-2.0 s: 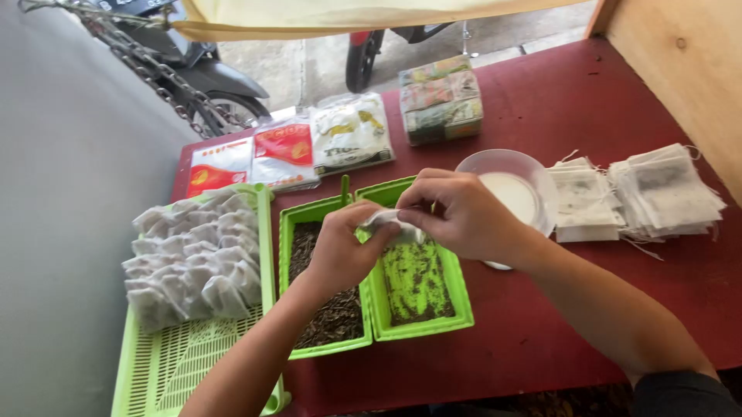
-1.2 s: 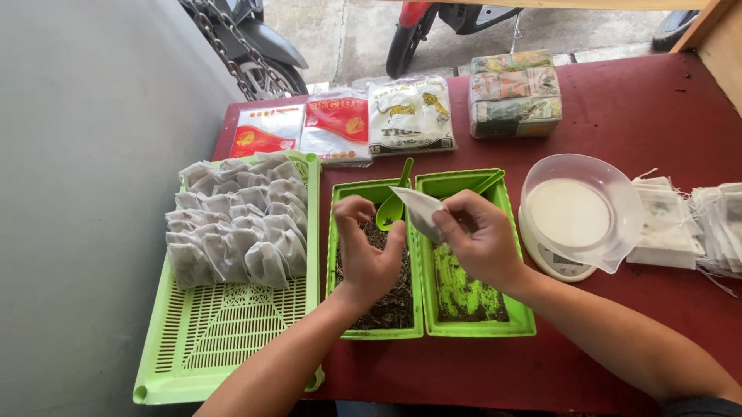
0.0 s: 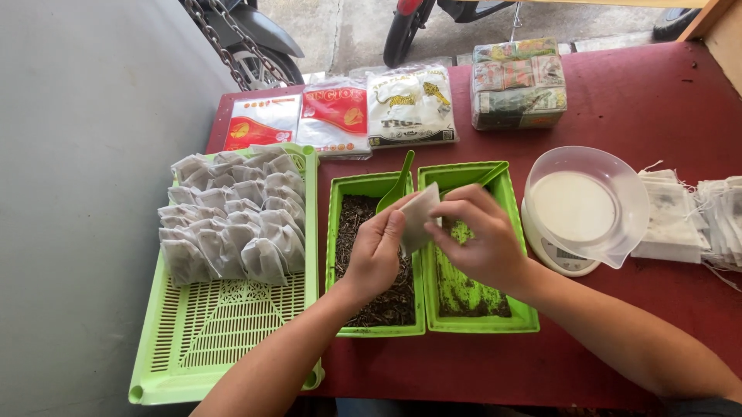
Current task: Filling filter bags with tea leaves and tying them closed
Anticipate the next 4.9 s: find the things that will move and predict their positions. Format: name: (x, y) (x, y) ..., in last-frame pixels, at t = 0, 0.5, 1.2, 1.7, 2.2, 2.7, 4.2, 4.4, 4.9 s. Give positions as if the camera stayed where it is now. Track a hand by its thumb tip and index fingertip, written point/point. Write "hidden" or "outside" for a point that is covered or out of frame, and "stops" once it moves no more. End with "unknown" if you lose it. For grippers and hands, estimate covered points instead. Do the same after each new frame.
white drawstring filter bag: (419, 217) (430, 243) (432, 228) (432, 223) (414, 237) (418, 239) (413, 236) (412, 234) (406, 233)
left hand: (398, 211)/(423, 195) (411, 230)/(420, 193) (395, 211)/(401, 225) (389, 208)/(399, 226) (419, 216)/(426, 196) (428, 224)/(423, 219) (419, 222)/(416, 223) (417, 218)/(419, 220) (405, 215)/(404, 216)
right hand: (432, 225)/(429, 213) (430, 220)/(424, 219) (430, 212)/(429, 211) (434, 204)/(433, 200) (431, 216)/(423, 214) (440, 206)/(425, 207) (433, 220)/(436, 232) (434, 215)/(434, 224) (400, 250)/(398, 236)

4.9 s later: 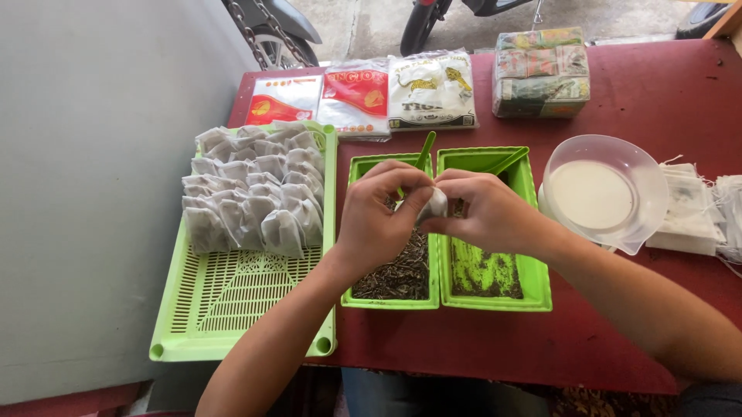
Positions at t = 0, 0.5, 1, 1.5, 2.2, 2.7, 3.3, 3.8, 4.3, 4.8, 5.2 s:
white drawstring filter bag: (430, 205) (362, 204) (265, 217) (260, 231) (259, 239) (259, 237) stops
left hand: (432, 185)/(430, 186) (351, 226)/(349, 218) (254, 235)/(250, 240) (251, 245)/(254, 242) (270, 261)/(257, 258) (265, 265)/(267, 261) (268, 280)/(259, 269) (270, 287)/(263, 267) (301, 255)/(286, 255) (294, 244)/(290, 249) (291, 258)/(287, 260)
right hand: (422, 222)/(420, 210) (350, 233)/(357, 228) (254, 245)/(270, 239) (267, 235)/(272, 228) (253, 227)/(251, 222) (272, 278)/(275, 280) (269, 283)/(275, 274) (270, 269)/(285, 273) (322, 204)/(324, 205) (333, 202)/(335, 205) (319, 199)/(314, 197)

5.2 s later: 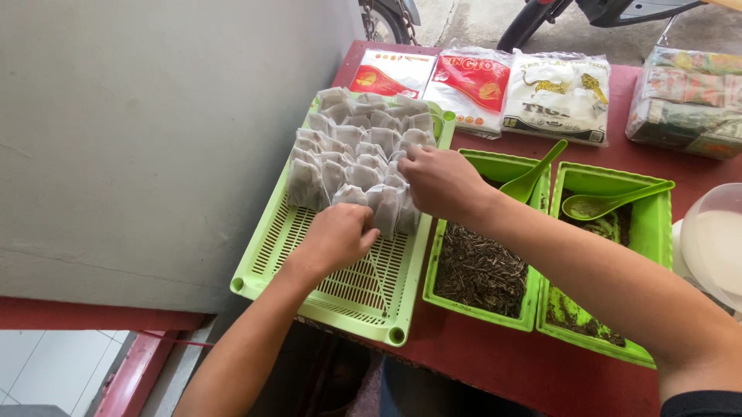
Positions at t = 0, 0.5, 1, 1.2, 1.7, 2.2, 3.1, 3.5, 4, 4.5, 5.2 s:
white drawstring filter bag: hidden hidden outside outside outside outside outside outside outside (595, 230) (613, 235)
left hand: (376, 236)/(370, 237) (349, 234)/(349, 234) (493, 223)/(481, 225) (610, 251)/(590, 248) outside outside outside outside outside (585, 228)/(571, 225) (597, 227)/(594, 227)
right hand: (417, 183)/(411, 180) (365, 231)/(358, 233) (508, 229)/(508, 218) (630, 251)/(639, 246) outside outside outside outside outside (600, 219)/(618, 226) (629, 235)/(632, 236)

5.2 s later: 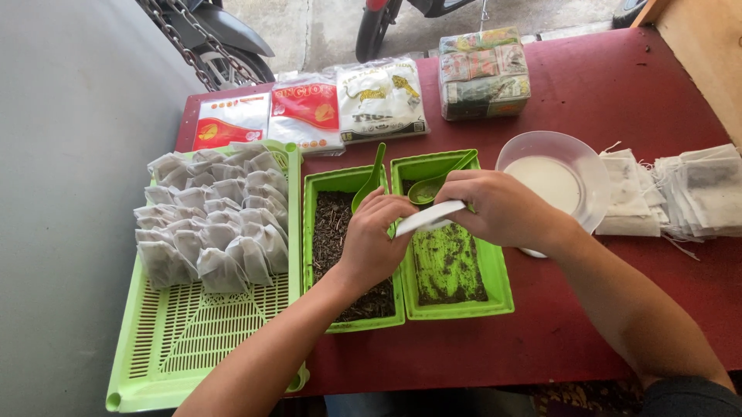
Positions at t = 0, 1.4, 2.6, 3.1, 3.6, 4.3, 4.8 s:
white drawstring filter bag: (427, 218) (419, 186) (408, 207) (401, 198) (401, 207) (409, 210) (412, 215)
left hand: (419, 213)/(419, 214) (403, 202)/(396, 183) (405, 206)/(412, 190) (400, 202)/(415, 195) (403, 204)/(415, 199) (404, 208)/(398, 222) (410, 210)/(404, 216)
right hand: (442, 213)/(445, 212) (438, 211)/(457, 180) (427, 231)/(434, 218) (426, 224)/(432, 218) (425, 218)/(429, 218) (422, 216)/(412, 198) (424, 217)/(417, 205)

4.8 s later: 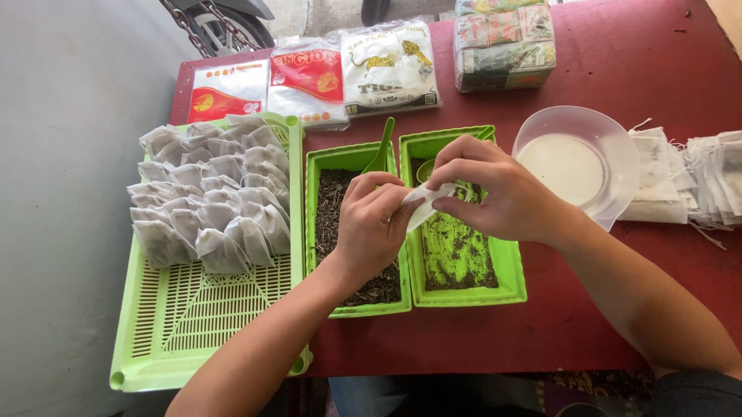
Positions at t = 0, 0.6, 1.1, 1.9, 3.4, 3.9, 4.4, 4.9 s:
white drawstring filter bag: (424, 202) (428, 197) (422, 186) (424, 195) (408, 198) (388, 194) (373, 198) (349, 205)
left hand: (420, 194)/(414, 200) (415, 187)/(411, 190) (439, 216)/(411, 150) (415, 213)/(407, 158) (428, 219)/(401, 177) (417, 207)/(400, 166) (396, 202)/(395, 191) (375, 207)/(365, 199)
right hand: (436, 202)/(429, 189) (438, 195)/(444, 193) (437, 190)/(434, 191) (420, 246)/(411, 209) (415, 224)/(442, 211) (402, 207)/(402, 201) (390, 202)/(386, 204) (365, 208)/(361, 206)

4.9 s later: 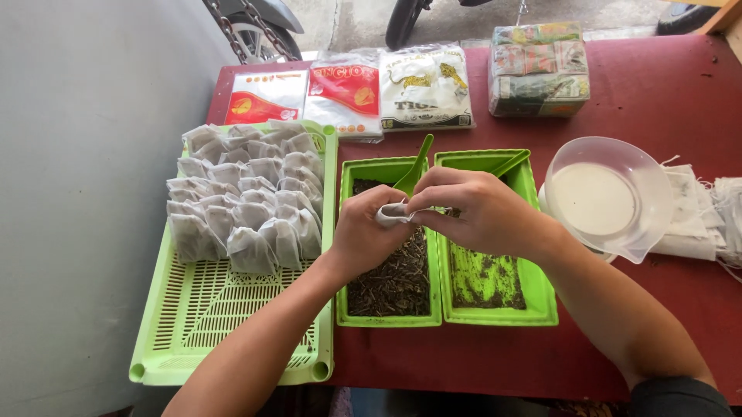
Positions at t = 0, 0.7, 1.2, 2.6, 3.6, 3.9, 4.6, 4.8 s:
white drawstring filter bag: (394, 214) (363, 195) (367, 198) (361, 201) (343, 186) (338, 184) (375, 199) (372, 198)
green plastic spoon: (415, 169) (410, 180) (406, 184) (408, 206) (394, 179) (383, 189) (398, 173) (402, 180)
left hand: (417, 218)/(408, 210) (399, 194)/(383, 187) (394, 197)/(381, 186) (381, 193)/(377, 187) (361, 173)/(359, 169) (357, 168)/(353, 162) (389, 204)/(381, 186) (387, 197)/(379, 185)
right hand: (413, 218)/(409, 216) (414, 160)/(414, 136) (403, 172)/(403, 169) (417, 201)/(409, 197) (394, 166)/(400, 166) (383, 172)/(386, 183) (409, 177)/(411, 171) (408, 180)/(411, 177)

